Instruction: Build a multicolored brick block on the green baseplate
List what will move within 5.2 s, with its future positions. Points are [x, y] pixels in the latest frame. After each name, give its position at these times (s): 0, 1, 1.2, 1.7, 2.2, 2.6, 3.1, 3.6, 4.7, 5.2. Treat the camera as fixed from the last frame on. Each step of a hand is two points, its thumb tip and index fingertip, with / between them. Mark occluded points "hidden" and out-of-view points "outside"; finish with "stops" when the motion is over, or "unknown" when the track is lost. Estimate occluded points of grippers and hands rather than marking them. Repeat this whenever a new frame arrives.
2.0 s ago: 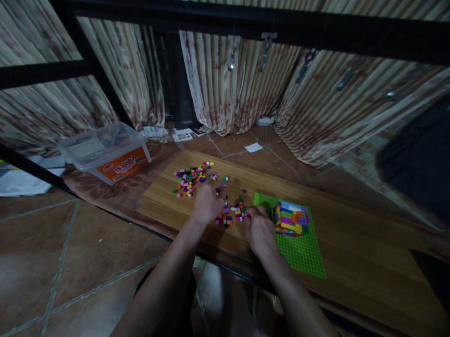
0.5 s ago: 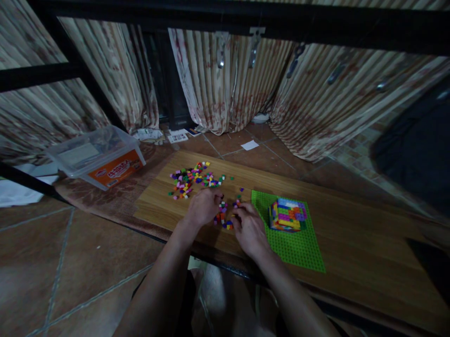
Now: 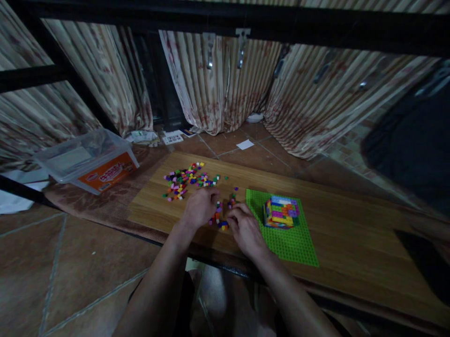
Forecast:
small yellow brick: hidden hidden [246, 203] [236, 200] [239, 204] [253, 209] [254, 203] [262, 207] [263, 208] [270, 214]
small purple brick: hidden hidden [250, 205] [240, 204] [244, 204] [257, 208] [312, 218] [298, 215] [300, 213] [294, 212]
small pale pink brick: hidden [250, 207] [254, 207] [241, 217] hidden hidden hidden hidden hidden hidden
left hand: [217, 196]/[221, 199] [251, 208]/[248, 204] [254, 209]/[251, 205] [243, 205]/[241, 202] [245, 209]/[243, 205] [259, 212]/[255, 208] [259, 207]/[254, 203] [266, 211]/[264, 207] [265, 212]/[264, 207] [273, 219]/[278, 213]
right hand: [232, 218]/[225, 220] [246, 212]/[248, 201] [251, 209]/[251, 207] [243, 218]/[236, 216] [244, 208]/[241, 205] [258, 209]/[256, 207] [311, 216]/[309, 217] [299, 215]/[297, 216] [299, 211]/[299, 214] [295, 210]/[295, 213]

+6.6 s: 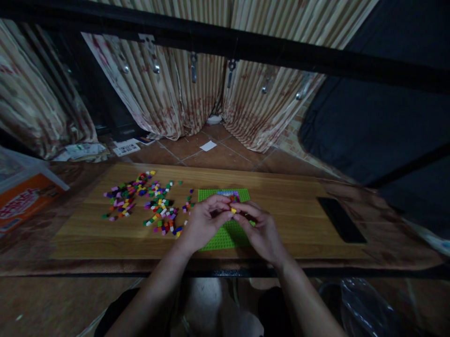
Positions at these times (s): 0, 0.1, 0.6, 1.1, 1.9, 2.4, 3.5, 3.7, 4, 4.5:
small yellow brick: [233, 212] [236, 212] [239, 211] [243, 211] [239, 211] [238, 212] [240, 212] [240, 212] [240, 212] hidden
left hand: [235, 215]/[233, 204] [236, 214]/[234, 205] [244, 214]/[241, 210] [224, 205]/[228, 204] [237, 213]/[239, 213] [237, 213]/[238, 212] [177, 236]/[182, 233] [177, 238]/[184, 233] [184, 231]/[188, 227] [213, 219]/[218, 219]
right hand: [237, 216]/[229, 207] [237, 217]/[230, 207] [242, 217]/[241, 215] [248, 212]/[244, 214] [242, 211]/[239, 211] [239, 205]/[241, 209] [238, 203]/[243, 208] [245, 199]/[248, 207] [250, 195]/[252, 199] [216, 220]/[210, 214]

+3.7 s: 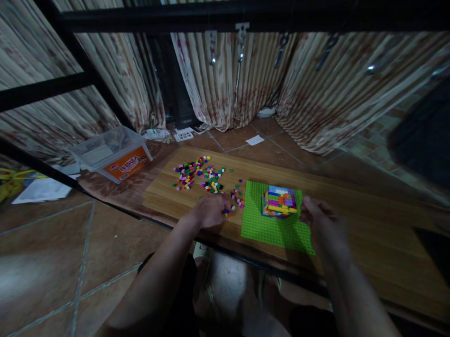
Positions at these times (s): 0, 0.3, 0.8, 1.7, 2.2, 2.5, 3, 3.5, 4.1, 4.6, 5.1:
small blue brick: hidden hidden [274, 205] [280, 218] [292, 201] stops
small orange brick: hidden hidden [267, 206] [277, 214] hidden hidden hidden hidden hidden hidden hidden
left hand: [224, 216]/[230, 214] [231, 212]/[235, 210] [269, 207]/[272, 209] [283, 208]/[278, 210] [285, 212]/[286, 205] [286, 217]/[290, 207] [288, 220]/[293, 209] [288, 221]/[293, 208] [288, 221]/[293, 207] [288, 220]/[293, 207] [289, 218]/[293, 204]
right hand: [304, 198]/[305, 208] [314, 195]/[313, 199] [271, 210]/[266, 202] [280, 221]/[276, 223] [295, 205]/[292, 201] [295, 207]/[292, 203] [295, 206]/[292, 202] [293, 204]/[292, 201] [293, 204]/[294, 200] [293, 203]/[291, 199] [292, 202]/[290, 199]

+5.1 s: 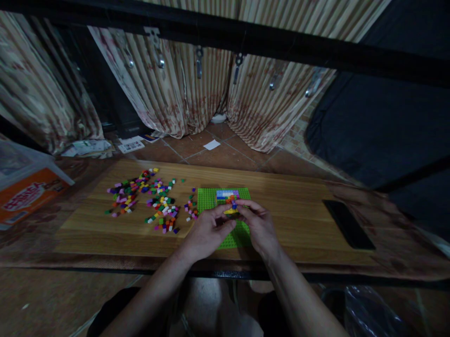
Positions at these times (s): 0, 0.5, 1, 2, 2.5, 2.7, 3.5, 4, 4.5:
left hand: [236, 222]/[240, 207] [237, 225]/[240, 209] [232, 213]/[230, 205] [231, 214]/[233, 202] [226, 221]/[232, 212] [229, 226]/[237, 213] [229, 229]/[237, 214] [221, 210]/[222, 208] [220, 203]/[224, 198]
right hand: [238, 206]/[237, 203] [236, 204]/[238, 199] [246, 201]/[245, 198] [236, 215]/[232, 213] [238, 213]/[233, 212] [237, 213]/[233, 212] [239, 215]/[232, 213] [251, 206]/[245, 203] [249, 200]/[244, 199]

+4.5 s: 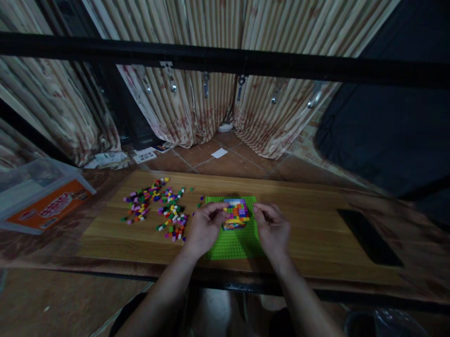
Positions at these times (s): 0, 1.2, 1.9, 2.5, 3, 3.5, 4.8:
left hand: [227, 212]/[231, 207] [235, 208]/[238, 203] [236, 204]/[234, 197] [242, 204]/[237, 199] [237, 199]/[234, 195] [241, 201]/[240, 192] [212, 209]/[218, 202]
right hand: [257, 209]/[252, 208] [248, 204]/[246, 202] [247, 204]/[246, 203] [247, 206]/[244, 203] [251, 201]/[248, 196] [256, 205]/[252, 196] [264, 196]/[253, 197]

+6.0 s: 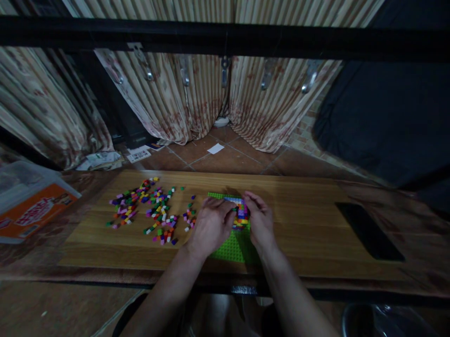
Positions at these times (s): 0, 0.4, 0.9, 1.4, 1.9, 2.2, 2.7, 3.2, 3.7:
left hand: [234, 214]/[238, 210] [233, 214]/[235, 214] [235, 212]/[242, 209] [234, 212]/[236, 209] [233, 212]/[238, 210] [235, 213]/[238, 209] [233, 213]/[238, 205] [233, 213]/[239, 207] [226, 209]/[233, 203]
right hand: [245, 197]/[245, 193] [245, 197]/[245, 193] [243, 201]/[244, 194] [243, 203]/[245, 194] [236, 206]/[240, 196] [248, 203]/[248, 194] [238, 211]/[235, 210] [238, 209]/[235, 211] [244, 211]/[244, 209]

